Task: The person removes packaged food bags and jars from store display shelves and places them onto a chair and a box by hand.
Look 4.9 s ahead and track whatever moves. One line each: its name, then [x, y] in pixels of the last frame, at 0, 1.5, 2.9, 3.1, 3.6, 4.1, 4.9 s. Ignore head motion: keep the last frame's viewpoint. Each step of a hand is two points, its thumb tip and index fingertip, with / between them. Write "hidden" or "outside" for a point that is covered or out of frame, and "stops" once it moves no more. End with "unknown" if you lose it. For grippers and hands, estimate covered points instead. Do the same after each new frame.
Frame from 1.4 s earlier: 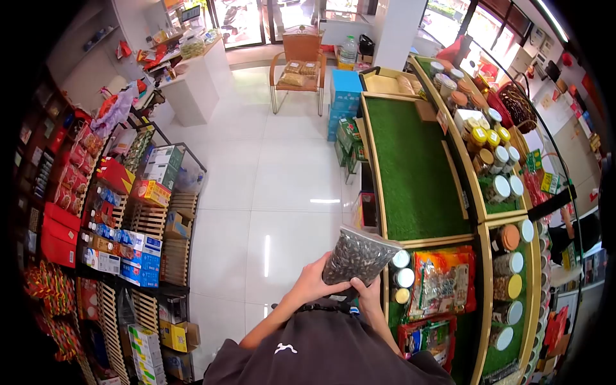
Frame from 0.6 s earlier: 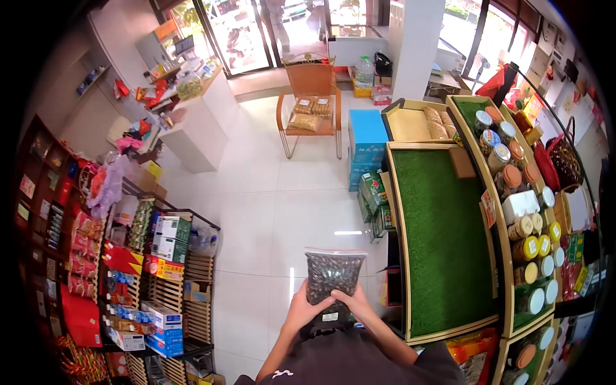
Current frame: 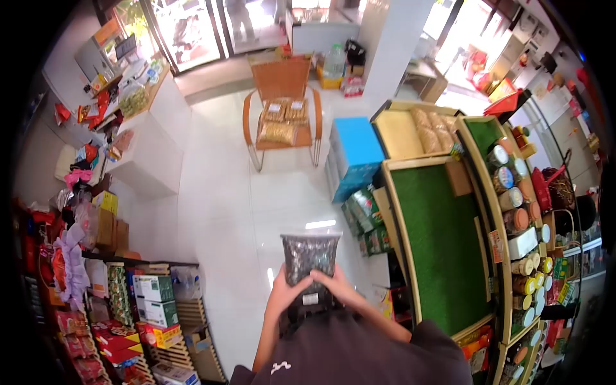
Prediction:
clear bag of dark seeds: [309, 260] [270, 91] hidden hidden hidden hidden hidden
left hand: [310, 279]/[298, 264] [269, 112]/[267, 115] [306, 139]/[309, 143] [324, 175]/[326, 181] [337, 180]/[336, 181] [390, 245]/[390, 249] [399, 312]/[400, 313]
right hand: [314, 275]/[316, 260] [273, 106]/[277, 113] [295, 207]/[301, 213] [250, 256]/[250, 259] [267, 258]/[267, 259] [497, 234]/[501, 231] outside

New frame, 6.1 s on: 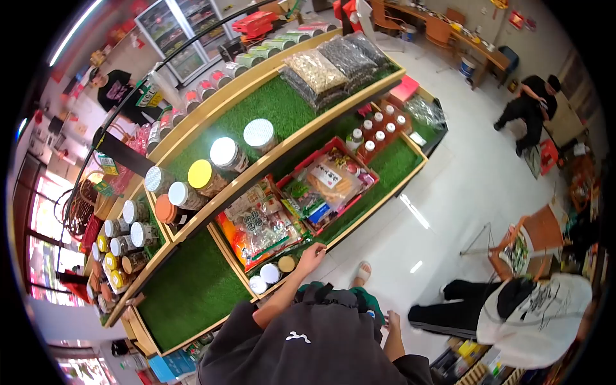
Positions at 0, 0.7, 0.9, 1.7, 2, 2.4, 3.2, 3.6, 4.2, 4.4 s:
jar with patterned white lid: [260, 137] [260, 137] [260, 137] [269, 127] [294, 142] [282, 227] [269, 376] outside outside outside
left hand: [324, 251]/[324, 247] [272, 162]/[261, 158] [266, 150]/[250, 149] [275, 133]/[252, 138] [298, 145]/[269, 147] [284, 237]/[268, 238] [276, 379]/[271, 375] outside outside outside
right hand: [388, 310]/[387, 311] [328, 152]/[326, 148] [284, 126]/[284, 120] [273, 113]/[264, 115] [300, 135]/[286, 134] [288, 216]/[270, 210] [266, 369]/[259, 361] outside outside outside

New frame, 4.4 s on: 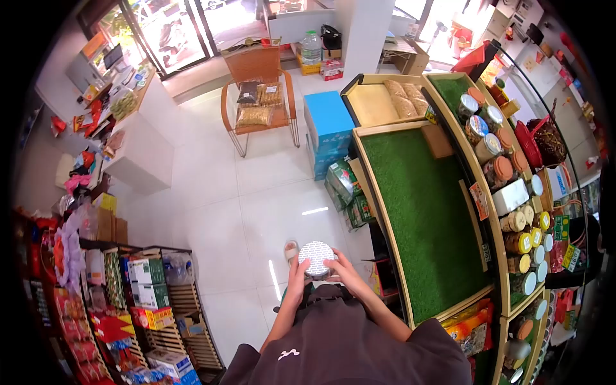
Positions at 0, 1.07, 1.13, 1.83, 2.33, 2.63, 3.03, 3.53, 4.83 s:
jar with patterned white lid: [316, 260] [293, 101] [296, 95] [309, 92] stops
left hand: [306, 260]/[306, 252] [286, 104]/[287, 108] [290, 97]/[290, 102] [307, 92]/[307, 97] [312, 88]/[312, 96] [309, 89]/[307, 99] [312, 139]/[311, 140] [328, 220]/[328, 223] [385, 327]/[385, 322]
right hand: [327, 261]/[329, 251] [300, 102]/[305, 105] [302, 97]/[307, 100] [312, 91]/[317, 100] [313, 96]/[322, 101] [309, 111]/[315, 115] [278, 219]/[277, 222] [264, 235]/[264, 236] [313, 371]/[311, 367]

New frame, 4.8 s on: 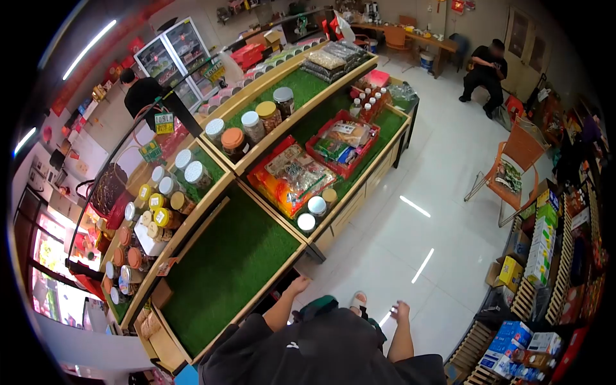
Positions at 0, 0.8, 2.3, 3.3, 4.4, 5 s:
jar with plain silver lid: [284, 101] [284, 101] [315, 102] [375, 299] outside outside
left hand: [310, 282]/[309, 280] [338, 169]/[337, 168] [318, 111]/[298, 121] [380, 295]/[363, 311] outside outside
right hand: [397, 301]/[397, 301] [398, 177]/[395, 180] [323, 112]/[305, 102] [376, 289]/[345, 299] [246, 379]/[230, 372] outside

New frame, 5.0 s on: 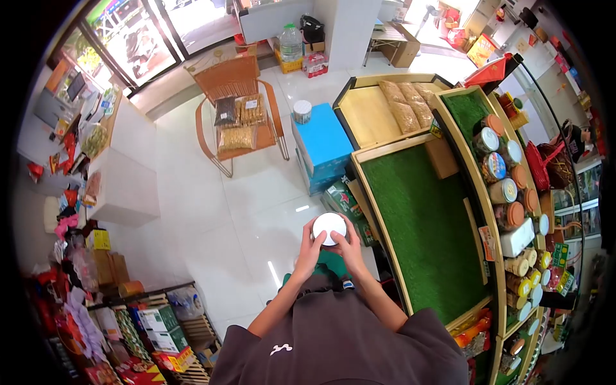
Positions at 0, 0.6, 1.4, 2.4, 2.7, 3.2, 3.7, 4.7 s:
jar with plain silver lid: [329, 230] [320, 146] [311, 128] [310, 120] stops
left hand: [323, 232]/[318, 219] [318, 140]/[314, 140] [308, 121]/[307, 121] [328, 134]/[331, 130] [450, 322]/[462, 359] outside outside outside
right hand: [334, 233]/[339, 217] [327, 139]/[333, 137] [313, 121]/[322, 125] [327, 208]/[331, 209] [315, 286]/[317, 286] [277, 296]/[276, 293] [358, 342]/[356, 341] outside

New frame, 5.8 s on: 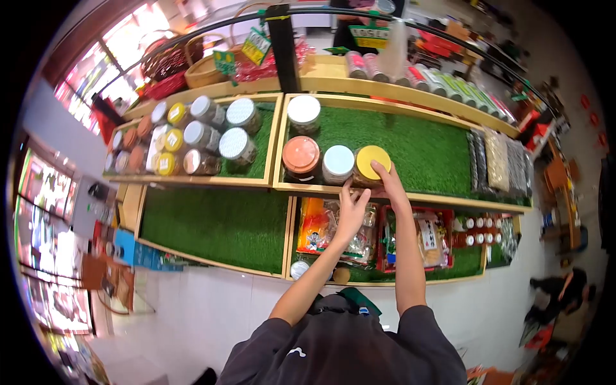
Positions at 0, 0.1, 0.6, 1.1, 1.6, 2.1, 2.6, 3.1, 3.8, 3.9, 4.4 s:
jar with wide yellow lid: [372, 165] [372, 165] [397, 205] [269, 323] [215, 356] [173, 327] [139, 294] [118, 295] [113, 269] [114, 267] [122, 257]
left hand: [366, 191]/[351, 179] [369, 189]/[351, 178] [393, 236]/[370, 213] [270, 341]/[248, 316] [207, 369]/[205, 352] [164, 335]/[169, 327] [131, 302]/[137, 297] [114, 300]/[118, 297] [108, 271]/[113, 270] [108, 268]/[114, 268] [119, 259]/[124, 261]
right hand: [375, 162]/[381, 159] [378, 163]/[378, 160] [417, 215]/[408, 193] [284, 327]/[271, 292] [220, 358]/[206, 334] [169, 325]/[171, 309] [133, 289]/[140, 280] [113, 291]/[120, 286] [110, 266]/[120, 261] [110, 264]/[120, 258] [117, 256]/[125, 252]

